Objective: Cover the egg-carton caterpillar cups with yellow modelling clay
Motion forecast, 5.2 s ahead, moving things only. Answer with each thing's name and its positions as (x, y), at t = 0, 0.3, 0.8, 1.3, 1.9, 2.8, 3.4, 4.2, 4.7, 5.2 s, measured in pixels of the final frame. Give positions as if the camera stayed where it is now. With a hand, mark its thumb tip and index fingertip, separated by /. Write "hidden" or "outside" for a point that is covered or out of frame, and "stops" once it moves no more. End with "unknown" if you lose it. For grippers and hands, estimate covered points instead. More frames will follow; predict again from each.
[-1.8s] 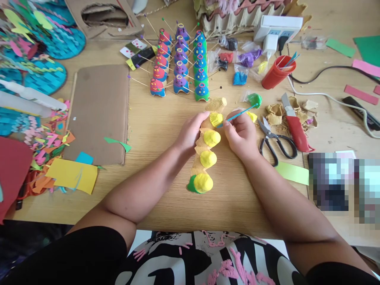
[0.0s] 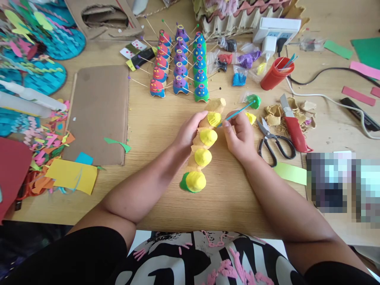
egg-carton strip with yellow clay: (207, 139) (207, 139) (207, 139) (207, 140) (201, 136) (203, 139) (203, 138) (199, 136) (209, 141) (208, 141)
thin blue sculpting tool: (236, 114) (237, 113) (234, 111) (234, 110) (237, 106) (231, 109) (230, 108) (239, 105) (243, 113) (233, 118)
left hand: (206, 110)/(211, 123) (207, 111)/(213, 123) (207, 110)/(209, 120) (208, 111)/(209, 120) (203, 103)/(204, 117) (205, 110)/(204, 117) (207, 109)/(210, 121) (204, 109)/(206, 116) (208, 114)/(215, 117) (209, 114)/(215, 117)
right hand: (225, 121)/(224, 124) (226, 121)/(224, 124) (218, 121)/(225, 127) (222, 121)/(225, 126) (229, 114)/(228, 119) (223, 120)/(225, 123) (221, 120)/(223, 124) (230, 114)/(229, 119) (233, 111)/(234, 116) (226, 118)/(230, 119)

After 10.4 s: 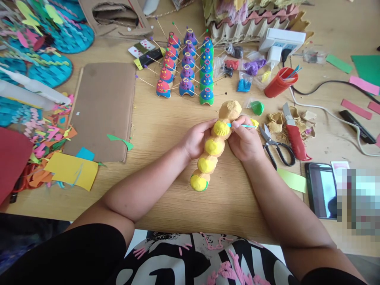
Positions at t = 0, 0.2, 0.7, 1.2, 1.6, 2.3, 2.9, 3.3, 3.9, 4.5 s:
thin blue sculpting tool: (243, 126) (243, 127) (244, 125) (239, 131) (237, 131) (237, 132) (236, 132) (238, 132) (242, 128) (241, 130)
left hand: (218, 117)/(222, 120) (218, 117)/(222, 119) (214, 117)/(221, 116) (213, 115)/(219, 114) (212, 115)/(218, 113) (213, 113)/(217, 114) (214, 115)/(221, 113) (215, 115)/(222, 115) (215, 116)/(221, 117) (215, 116)/(225, 115)
right hand: (232, 122)/(237, 127) (231, 122)/(236, 128) (235, 120)/(237, 126) (221, 129)/(226, 131) (220, 128)/(225, 130) (220, 127)/(227, 131) (221, 127)/(227, 128) (222, 126)/(228, 128) (228, 125)/(232, 128) (225, 124)/(230, 129)

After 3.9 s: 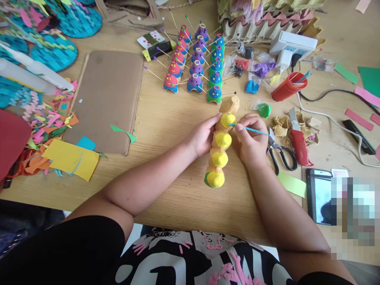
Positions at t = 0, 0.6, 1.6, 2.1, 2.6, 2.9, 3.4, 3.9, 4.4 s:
thin blue sculpting tool: (249, 129) (249, 131) (250, 131) (259, 134) (255, 129) (254, 131) (253, 130) stops
left hand: (222, 115)/(229, 116) (221, 115)/(232, 115) (224, 114)/(230, 119) (221, 105)/(229, 115) (227, 108)/(235, 119) (232, 116)/(231, 121) (235, 121)/(232, 124) (235, 120)/(232, 124) (235, 116)/(229, 125)
right hand: (236, 125)/(239, 128) (232, 124)/(237, 129) (237, 125)/(240, 130) (254, 115)/(246, 120) (243, 119)/(247, 123) (240, 122)/(244, 125) (240, 122)/(244, 126) (239, 123)/(244, 126) (236, 124)/(241, 127)

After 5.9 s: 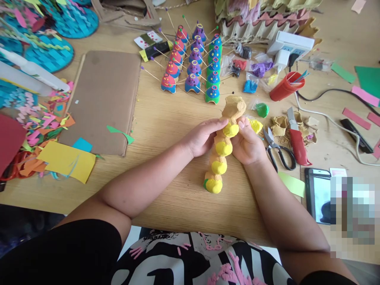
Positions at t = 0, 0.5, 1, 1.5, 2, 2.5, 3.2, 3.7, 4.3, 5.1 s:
right hand: (240, 120)/(241, 127) (237, 119)/(240, 128) (238, 119)/(240, 127) (238, 120)/(241, 128) (235, 121)/(240, 127) (234, 123)/(239, 128) (238, 119)/(240, 128) (242, 119)/(242, 127) (238, 122)/(242, 129) (240, 120)/(232, 126)

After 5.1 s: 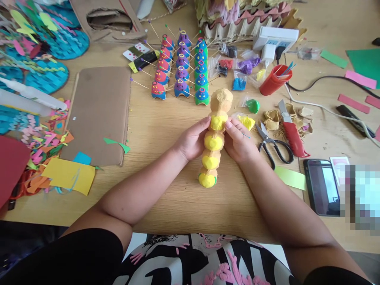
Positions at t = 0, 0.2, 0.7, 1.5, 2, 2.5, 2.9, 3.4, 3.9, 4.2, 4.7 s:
left hand: (210, 112)/(218, 117) (212, 112)/(219, 118) (216, 115)/(220, 121) (214, 115)/(218, 119) (218, 116)/(222, 122) (218, 117)/(222, 124) (218, 116)/(221, 121) (216, 112)/(223, 121) (220, 116)/(220, 124) (219, 115)/(219, 125) (222, 118)/(220, 125)
right hand: (227, 119)/(222, 125) (227, 119)/(224, 126) (228, 117)/(225, 125) (226, 125)/(220, 127) (226, 123)/(221, 125) (228, 119)/(222, 124) (226, 121)/(221, 125) (223, 126)/(220, 126) (226, 122)/(224, 127) stops

